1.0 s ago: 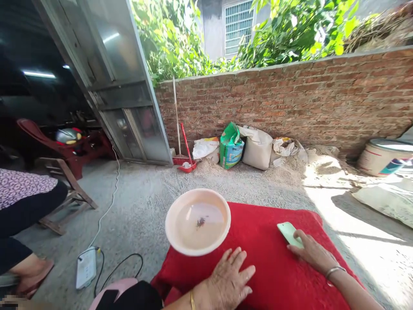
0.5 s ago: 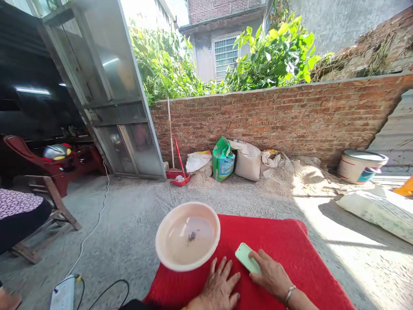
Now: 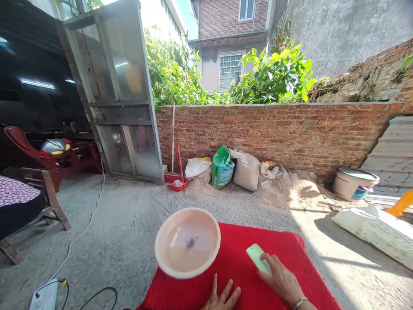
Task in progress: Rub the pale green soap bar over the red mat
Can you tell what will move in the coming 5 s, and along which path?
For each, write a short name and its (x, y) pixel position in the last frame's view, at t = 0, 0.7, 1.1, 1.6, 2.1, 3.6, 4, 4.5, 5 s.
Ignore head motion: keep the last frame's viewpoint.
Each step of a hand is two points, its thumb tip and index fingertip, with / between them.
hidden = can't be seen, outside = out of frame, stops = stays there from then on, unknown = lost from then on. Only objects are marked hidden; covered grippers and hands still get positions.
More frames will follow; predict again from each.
pale green soap bar: (259, 259) (266, 260) (300, 263) (241, 252) (281, 242) (267, 250) (298, 252) (301, 247) (312, 249)
right hand: (263, 270)/(261, 261) (269, 271)/(269, 262) (298, 271)/(301, 265) (244, 264)/(244, 252) (279, 251)/(282, 242) (271, 259)/(271, 250) (294, 261)/(298, 255) (296, 256)/(301, 250) (304, 254)/(310, 251)

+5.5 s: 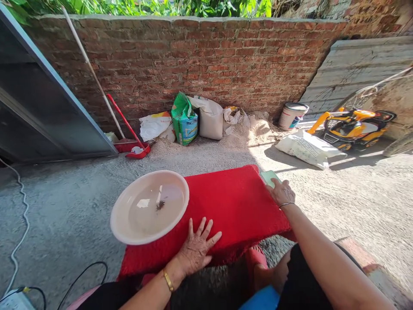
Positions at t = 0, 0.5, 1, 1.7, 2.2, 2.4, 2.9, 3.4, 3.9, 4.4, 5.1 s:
pale green soap bar: (270, 179) (281, 186) (270, 200) (273, 194) (245, 210) (245, 211) (245, 210) (245, 210) (245, 210) (245, 211) (294, 208)
left hand: (208, 256)/(221, 234) (208, 256)/(221, 234) (205, 249)/(218, 231) (205, 252)/(214, 229) (198, 257)/(211, 230) (197, 258)/(211, 230) (199, 259)/(211, 229) (200, 259)/(212, 229) (203, 259)/(211, 229) (206, 257)/(213, 230) (210, 257)/(215, 230)
right hand: (265, 185)/(269, 180) (277, 190)/(281, 187) (271, 211)/(271, 203) (270, 201)/(271, 195) (252, 221)/(246, 207) (252, 221)/(247, 207) (251, 221)/(246, 207) (253, 221)/(247, 207) (251, 221)/(245, 207) (249, 220)/(245, 209) (290, 212)/(292, 207)

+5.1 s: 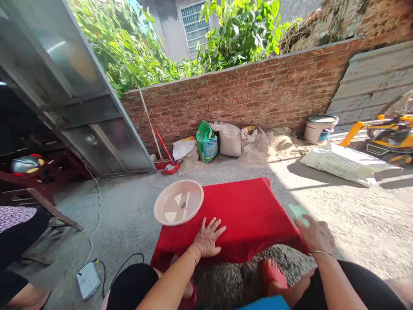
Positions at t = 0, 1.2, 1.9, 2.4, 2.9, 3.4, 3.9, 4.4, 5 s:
pale green soap bar: (300, 215) (308, 220) (297, 214) (303, 221) (293, 210) (255, 215) (265, 228) (263, 233) (291, 233)
right hand: (295, 218)/(300, 216) (299, 227)/(304, 222) (297, 219)/(302, 217) (300, 222)/(301, 223) (292, 213)/(291, 213) (256, 224)/(257, 215) (268, 237)/(268, 226) (273, 244)/(268, 224) (304, 245)/(297, 228)

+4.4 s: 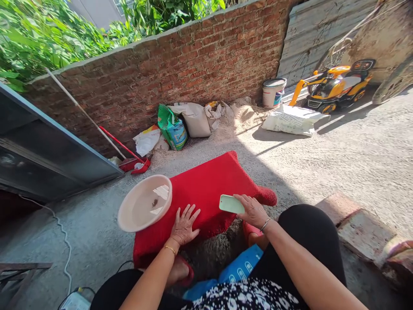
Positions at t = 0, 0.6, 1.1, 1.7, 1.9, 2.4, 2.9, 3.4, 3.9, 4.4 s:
pale green soap bar: (232, 204) (254, 196) (226, 201) (236, 193) (265, 180) (266, 181) (257, 183) (235, 188) (225, 194) (207, 198)
left hand: (197, 228)/(200, 211) (198, 229)/(200, 211) (198, 228)/(200, 211) (197, 229)/(200, 211) (198, 229)/(200, 211) (198, 229)/(200, 211) (199, 229)/(201, 211) (201, 232)/(200, 211) (190, 237)/(184, 214) (186, 238)/(183, 215)
right hand: (241, 211)/(234, 196) (264, 202)/(258, 190) (231, 210)/(228, 197) (239, 202)/(239, 192) (261, 186)/(267, 180) (262, 188)/(268, 182) (255, 191)/(258, 184) (235, 195)/(238, 188) (224, 201)/(226, 194) (209, 207)/(209, 198)

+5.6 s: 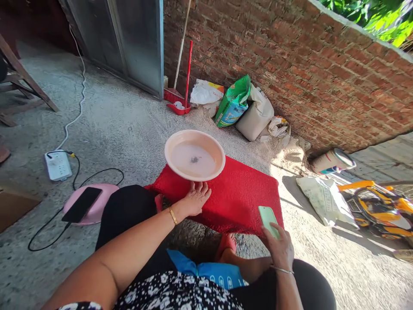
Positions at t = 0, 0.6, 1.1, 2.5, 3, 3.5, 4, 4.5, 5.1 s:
pale green soap bar: (270, 221) (252, 191) (245, 188) (260, 183) (268, 187) (262, 185) (239, 183) (238, 186) (239, 178)
right hand: (265, 224)/(270, 223) (250, 198)/(255, 193) (245, 196)/(249, 191) (257, 188)/(262, 186) (264, 190)/(271, 189) (258, 190)/(263, 187) (238, 191)/(242, 185) (237, 195)/(241, 189) (236, 186)/(241, 183)

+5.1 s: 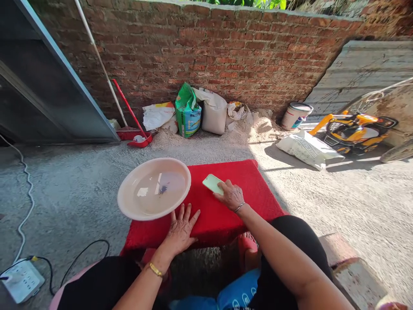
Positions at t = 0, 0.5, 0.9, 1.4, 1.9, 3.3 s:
pale green soap bar: (214, 184) (255, 175) (217, 194) (239, 186) (230, 194) (193, 170)
right hand: (214, 194)/(218, 187) (251, 179)/(258, 177) (220, 202)/(221, 194) (241, 195)/(244, 189) (234, 204)/(235, 195) (255, 189)/(261, 189)

